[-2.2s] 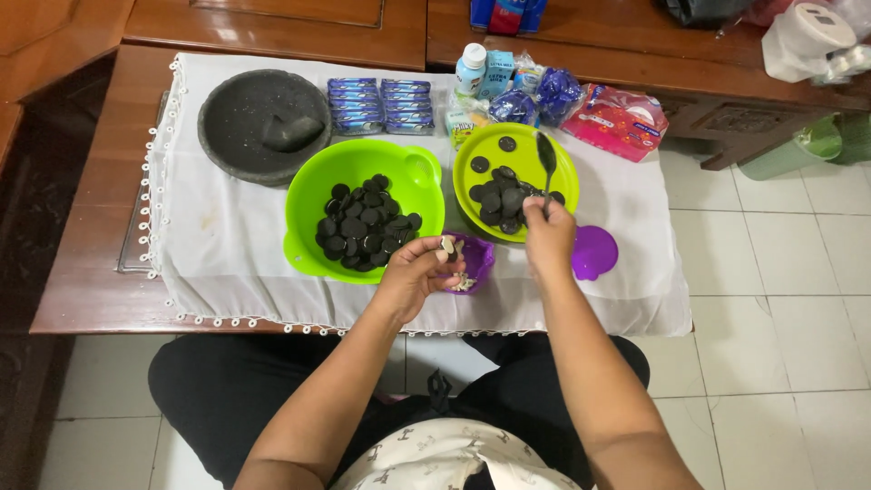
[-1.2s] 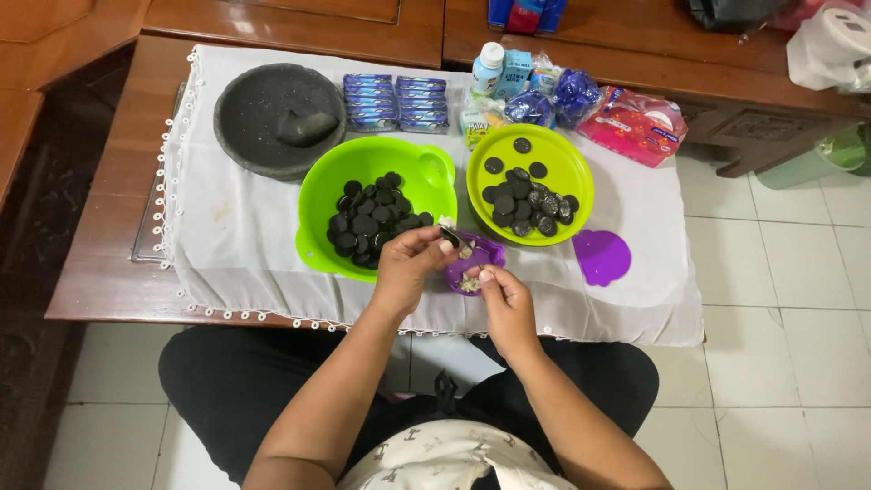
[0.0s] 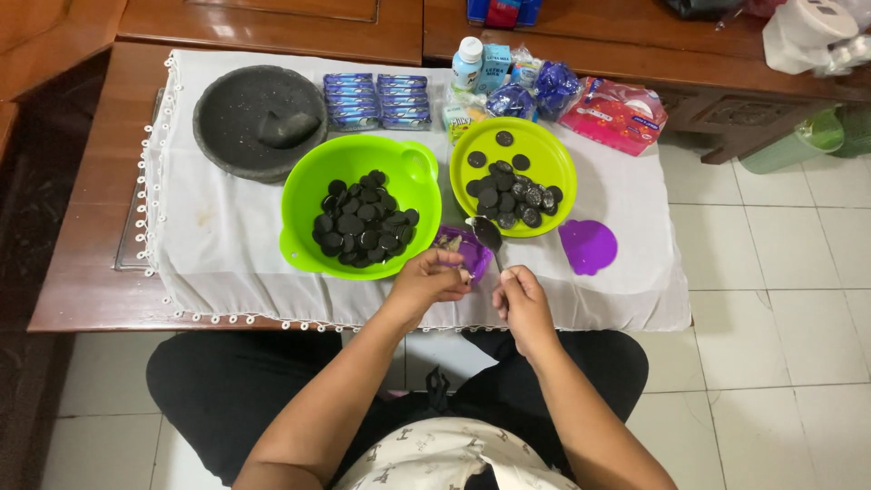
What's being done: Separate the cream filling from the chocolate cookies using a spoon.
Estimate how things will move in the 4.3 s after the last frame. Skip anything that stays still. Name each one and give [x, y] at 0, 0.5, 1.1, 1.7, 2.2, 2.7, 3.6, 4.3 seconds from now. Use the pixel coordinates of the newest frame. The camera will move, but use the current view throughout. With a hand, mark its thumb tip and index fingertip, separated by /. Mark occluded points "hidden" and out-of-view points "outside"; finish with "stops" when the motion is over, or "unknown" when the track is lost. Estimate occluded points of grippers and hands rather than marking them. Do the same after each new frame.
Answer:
metal spoon: [491, 244] [479, 259] [474, 285] [481, 275] [491, 268] [532, 246] [480, 255] [443, 255]
cookie half with cream: [456, 271] [466, 267] [456, 270] [445, 277] [455, 264] [487, 197] hidden hidden
left hand: [466, 275]/[464, 256] [474, 268]/[472, 262] [462, 271]/[461, 269] [451, 286]/[443, 272] [449, 265]/[452, 260] [492, 207]/[484, 189] [394, 225]/[388, 218] [440, 261]/[433, 266]
right hand: [505, 274]/[496, 281] [496, 285]/[487, 288] [499, 307]/[494, 308] [512, 293]/[504, 289] [517, 291]/[507, 288] [548, 277]/[538, 272] [502, 281]/[492, 276] [446, 275]/[450, 256]

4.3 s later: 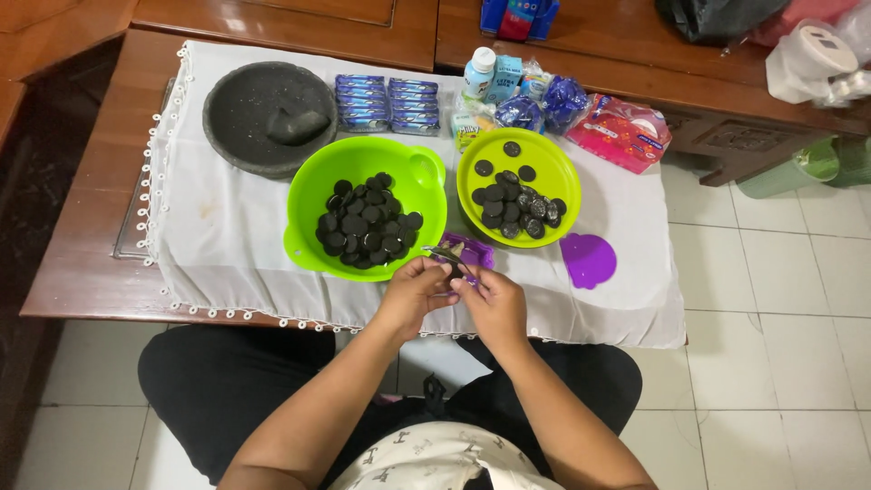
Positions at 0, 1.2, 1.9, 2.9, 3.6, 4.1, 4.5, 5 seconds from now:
metal spoon: [453, 261] [509, 234] [581, 230] [463, 257] [473, 258] [481, 261] [489, 260] [499, 260]
cookie half with cream: [456, 272] [475, 259] [535, 252] [444, 242] [457, 244] [465, 255] [476, 270] [478, 262]
plain chocolate cookie half: [452, 274] [458, 272] [502, 194] [479, 172] stops
left hand: [449, 268]/[443, 272] [460, 280]/[457, 256] [509, 205]/[508, 181] [450, 257]/[434, 226] [463, 258]/[450, 231] [470, 268]/[461, 235] [474, 281]/[466, 240] [483, 278]/[477, 244]
right hand: [455, 282]/[460, 263] [488, 258]/[488, 257] [544, 257]/[548, 261] [485, 291]/[472, 290] [494, 288]/[481, 287] [498, 285]/[487, 284] [507, 284]/[494, 283] [513, 283]/[501, 282]

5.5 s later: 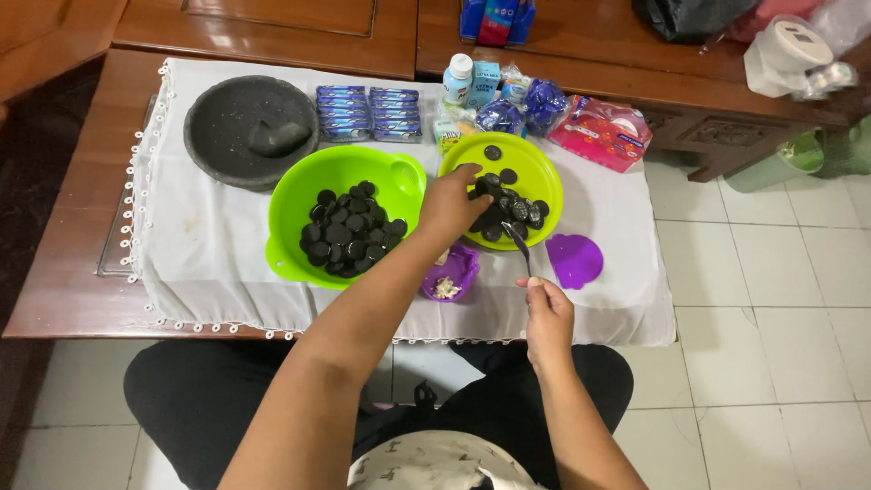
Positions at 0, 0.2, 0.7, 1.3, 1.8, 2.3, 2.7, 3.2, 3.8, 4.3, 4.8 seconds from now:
metal spoon: [521, 245] [522, 242] [494, 249] [434, 251] [450, 247] [512, 217] [546, 220] [454, 229] [424, 271] stops
cookie half with cream: hidden hidden hidden [424, 265] [437, 266] [484, 252] [513, 254] [439, 272] [399, 249] [405, 250] [413, 255]
plain chocolate cookie half: hidden hidden hidden [420, 264] [429, 274] [437, 251] [478, 199] hidden hidden hidden hidden
left hand: [488, 200]/[480, 169] [420, 179]/[417, 168] [373, 215]/[375, 212] [422, 267]/[421, 258] [435, 279]/[431, 269] [444, 258]/[437, 238] [487, 208]/[484, 192] [437, 279]/[437, 253] [409, 265]/[390, 235] [411, 262]/[396, 236] [423, 268]/[409, 241]
right hand: [532, 282]/[519, 279] [532, 281]/[519, 278] [507, 283]/[493, 281] [428, 275]/[431, 260] [454, 267]/[449, 264] [499, 251]/[495, 257] [522, 255]/[525, 265] [445, 264]/[447, 272] [448, 297]/[439, 288] [451, 290]/[441, 284] [453, 288]/[442, 284]

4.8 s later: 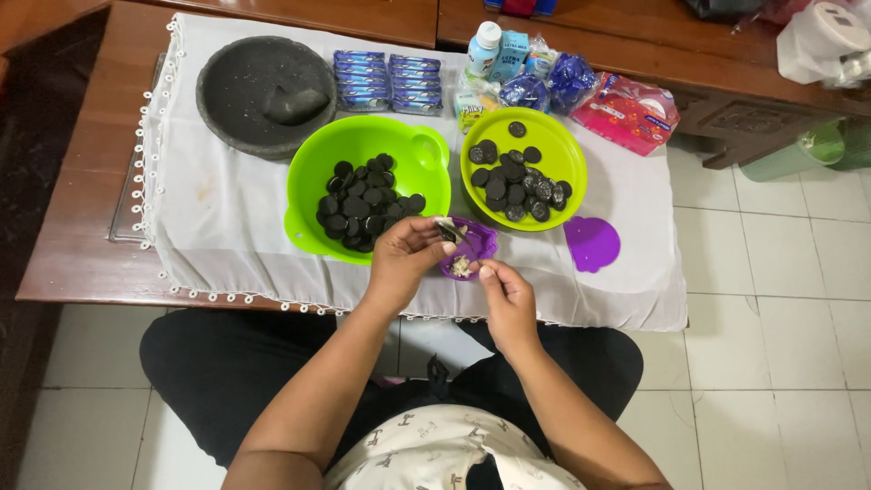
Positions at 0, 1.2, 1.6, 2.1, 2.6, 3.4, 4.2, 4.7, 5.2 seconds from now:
metal spoon: [460, 244] [485, 245] [549, 222] [546, 224] [525, 223] [470, 235] [532, 200] [502, 219] [510, 231]
cookie half with cream: [445, 231] [466, 248] [502, 182] hidden hidden hidden hidden hidden hidden
cookie half with cream: hidden hidden hidden hidden hidden [463, 247] [459, 243] [471, 243] [454, 229]
cream-smeared cookie half: hidden hidden hidden hidden hidden [467, 249] [503, 227] [486, 247] [462, 226]
left hand: [455, 246]/[441, 217] [468, 262]/[458, 219] [512, 195]/[499, 173] [382, 168]/[376, 157] [371, 172]/[378, 165] [463, 251]/[454, 233] [453, 244]/[456, 238] [467, 245]/[471, 238] [455, 226]/[452, 220]
right hand: [485, 267]/[473, 262] [507, 266]/[496, 258] [556, 262]/[546, 253] [553, 263]/[542, 255] [534, 262]/[522, 254] [465, 253]/[467, 237] [516, 234]/[510, 243] [499, 243]/[493, 246] [534, 247]/[531, 246]

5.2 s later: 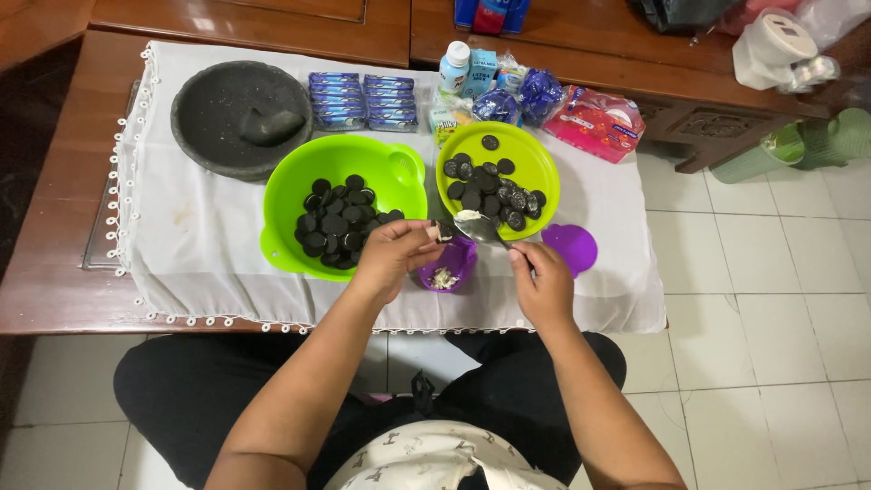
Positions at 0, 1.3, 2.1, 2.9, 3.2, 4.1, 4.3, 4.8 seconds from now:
metal spoon: [490, 234] [548, 228] [442, 249] [461, 268] [459, 277] [470, 277] stops
cookie half with cream: [435, 234] hidden [430, 238] [451, 273] [450, 271] [435, 279] [428, 278] [433, 271]
cream-smeared cookie half: [444, 231] [489, 176] [477, 128] stops
left hand: [437, 232]/[434, 226] [505, 183]/[494, 167] [436, 251]/[422, 226] [463, 281]/[455, 271] [458, 276]/[451, 268] [440, 288]/[432, 275] [434, 285]/[427, 272] [431, 268]/[431, 267]
right hand: [514, 249]/[511, 247] [565, 260]/[559, 253] [465, 278]/[461, 266] [480, 293]/[471, 306] [480, 300]/[472, 311] [498, 297]/[493, 289] stops

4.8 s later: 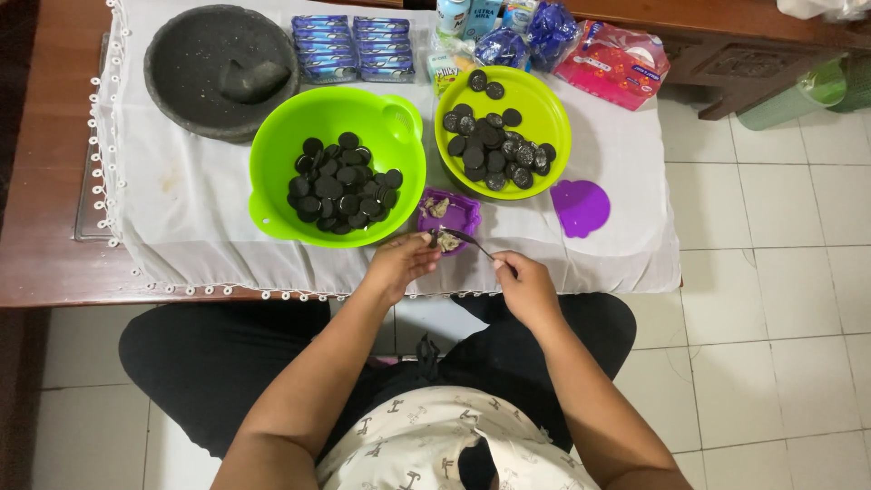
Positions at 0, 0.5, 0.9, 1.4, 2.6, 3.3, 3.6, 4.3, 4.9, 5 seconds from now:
metal spoon: [472, 242] [472, 240] [464, 242] [461, 260] [465, 255] [469, 250] [464, 259] [463, 259] [471, 251] [471, 250]
cookie half with cream: [433, 240] [442, 241] [450, 245] [443, 242] [446, 239] [435, 244] stops
left hand: [430, 237]/[431, 235] [438, 240]/[440, 238] [453, 248]/[453, 242] [443, 238]/[442, 236] [456, 242]/[449, 241] [438, 253]/[432, 241] [436, 256]/[430, 244] [447, 250]/[442, 240] [440, 257]/[436, 243] [438, 257]/[434, 244]
right hand: [498, 265]/[489, 258] [494, 266]/[487, 263] [484, 266]/[476, 264] [489, 279]/[481, 281] [483, 281]/[474, 271] [494, 281]/[484, 273] [491, 285]/[482, 273] [485, 286]/[476, 280] [500, 277]/[491, 268] [501, 277]/[491, 268]

